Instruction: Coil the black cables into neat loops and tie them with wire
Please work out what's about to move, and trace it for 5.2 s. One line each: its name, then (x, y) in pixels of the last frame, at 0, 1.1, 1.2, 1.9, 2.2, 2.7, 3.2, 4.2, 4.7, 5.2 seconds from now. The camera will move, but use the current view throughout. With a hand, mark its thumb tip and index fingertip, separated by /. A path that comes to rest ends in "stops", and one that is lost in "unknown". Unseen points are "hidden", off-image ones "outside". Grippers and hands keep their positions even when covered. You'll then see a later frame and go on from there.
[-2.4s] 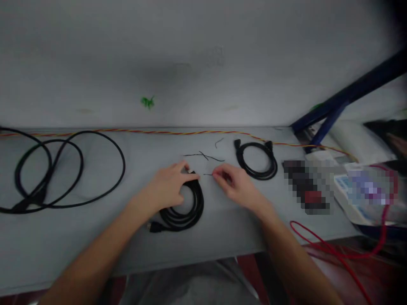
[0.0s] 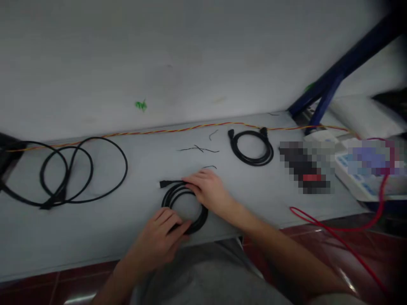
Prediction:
left hand: (185, 233)/(194, 225) (193, 233)/(182, 187) (190, 233)/(183, 190) (167, 222)/(177, 206) (167, 215)/(178, 207) (166, 210)/(180, 202) (189, 189)/(192, 180) (180, 192)/(192, 182) (180, 191)/(192, 182) (189, 184)/(191, 182)
right hand: (187, 185)/(182, 182) (195, 206)/(190, 185) (196, 204)/(190, 185) (199, 198)/(189, 184) (198, 198)/(187, 183) (200, 220)/(191, 185) (197, 218)/(191, 185) (196, 189)/(193, 185) (191, 189)/(196, 194) (192, 183)/(196, 191)

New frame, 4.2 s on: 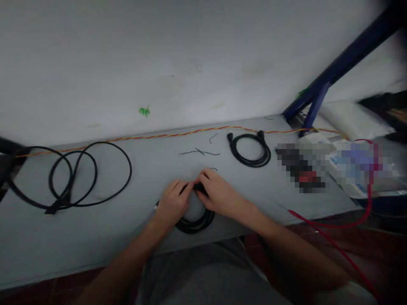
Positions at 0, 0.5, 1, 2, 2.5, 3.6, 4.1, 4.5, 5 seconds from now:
coiled black cable: (193, 208) (193, 207) (191, 202) (189, 197) (190, 197) (191, 199) stops
short black wire tie: (213, 169) (213, 169) (213, 169) (207, 170) (195, 172) (193, 176) (193, 176) (191, 178) (191, 179)
left hand: (183, 194)/(195, 184) (183, 192)/(195, 183) (192, 185)/(194, 184) (190, 179)/(196, 176) (190, 180)/(197, 177) (187, 183)/(195, 179) stops
right hand: (199, 190)/(196, 186) (194, 190)/(199, 195) (195, 185)/(199, 192) (213, 169)/(213, 171) (203, 170)/(199, 174) (199, 173)/(196, 176) (196, 175)/(197, 178) (194, 180)/(198, 183) (198, 186)/(197, 189)

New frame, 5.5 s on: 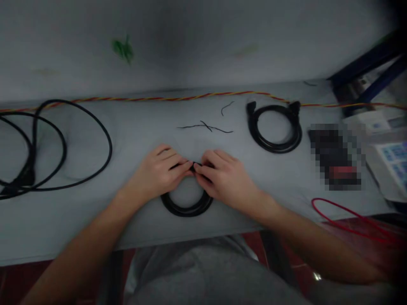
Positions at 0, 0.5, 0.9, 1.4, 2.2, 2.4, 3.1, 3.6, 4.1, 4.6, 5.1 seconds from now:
coiled black cable: (187, 189) (191, 188) (191, 188) (191, 188) (193, 187) (193, 188) (193, 188) (193, 176) (190, 179) (188, 182) (188, 183)
short black wire tie: (206, 126) (206, 126) (206, 126) (206, 126) (206, 126) (206, 126) (206, 126) (206, 126) (206, 126) (204, 125) (202, 139)
long black wire tie: (205, 126) (205, 126) (205, 126) (205, 126) (205, 126) (205, 126) (205, 126) (205, 126) (205, 126) (205, 126) (199, 139)
left hand: (190, 173)/(194, 168) (191, 168)/(195, 167) (192, 163)/(193, 141) (195, 160)/(192, 155) (188, 164)/(190, 161) (187, 174)/(195, 168) (186, 175)/(197, 164) (180, 163)/(181, 152) (178, 163)/(181, 155) (178, 164)/(182, 158) (178, 165)/(182, 159)
right hand: (198, 173)/(198, 174) (198, 170)/(195, 169) (200, 170)/(198, 166) (201, 169)/(197, 166) (200, 169)/(198, 163) (201, 169)/(198, 162) (200, 169)/(198, 163) (206, 160)/(206, 150) (214, 142)/(210, 142) (210, 131)/(210, 133) (212, 137)/(205, 142)

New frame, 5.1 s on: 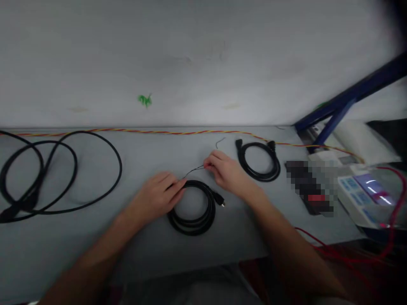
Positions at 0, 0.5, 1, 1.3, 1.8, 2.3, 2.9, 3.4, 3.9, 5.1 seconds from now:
short black wire tie: (202, 167) (201, 170) (188, 182) (186, 188) (187, 186) (188, 190) (189, 192) stops
left hand: (183, 190)/(187, 184) (184, 191)/(189, 185) (186, 192)/(193, 186) (188, 194)/(193, 190) (188, 194)/(194, 191) (187, 195)/(196, 190) (188, 193)/(186, 191) (186, 192)/(175, 195) stops
right hand: (211, 166)/(206, 170) (207, 169)/(204, 173) (192, 176)/(189, 180) (192, 176)/(190, 181) (191, 177)/(189, 181) (192, 178)/(189, 182) (193, 181)/(190, 183) (196, 197)/(192, 195) (191, 200)/(185, 184) (195, 195)/(187, 185)

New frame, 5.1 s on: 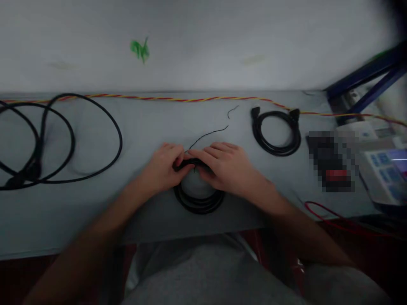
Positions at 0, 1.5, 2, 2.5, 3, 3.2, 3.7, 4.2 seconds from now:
coiled black cable: (199, 186) (198, 187) (199, 187) (197, 188) (198, 188) (197, 188) (205, 180) (205, 179)
short black wire tie: (195, 168) (186, 158) (189, 158) (187, 157) hidden hidden hidden hidden
left hand: (191, 165)/(177, 167) (190, 166)/(176, 167) (191, 164)/(178, 169) (191, 166)/(177, 169) (191, 165)/(177, 168) (192, 165)/(177, 168) (191, 164)/(186, 165) (208, 206)/(203, 195)
right hand: (201, 167)/(192, 157) (193, 175)/(188, 157) (196, 165)/(190, 155) (192, 158)/(187, 151) (196, 168)/(191, 162) (196, 167)/(191, 164) (206, 163)/(199, 155) (219, 192)/(211, 185)

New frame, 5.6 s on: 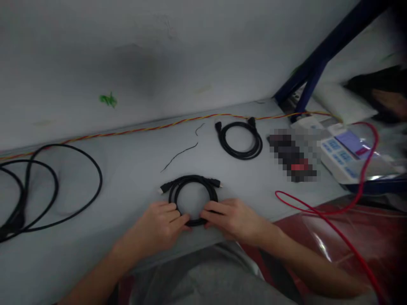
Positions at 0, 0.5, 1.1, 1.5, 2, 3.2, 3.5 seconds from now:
left hand: (190, 224)/(188, 222) (191, 225)/(192, 213) (180, 191)/(179, 184) (179, 190)/(178, 186) (179, 191)/(178, 188) stops
right hand: (206, 224)/(202, 219) (208, 222)/(203, 218) (205, 225)/(196, 210) (185, 192)/(175, 180) (179, 188)/(181, 182) (182, 189)/(174, 186) (183, 188)/(176, 188)

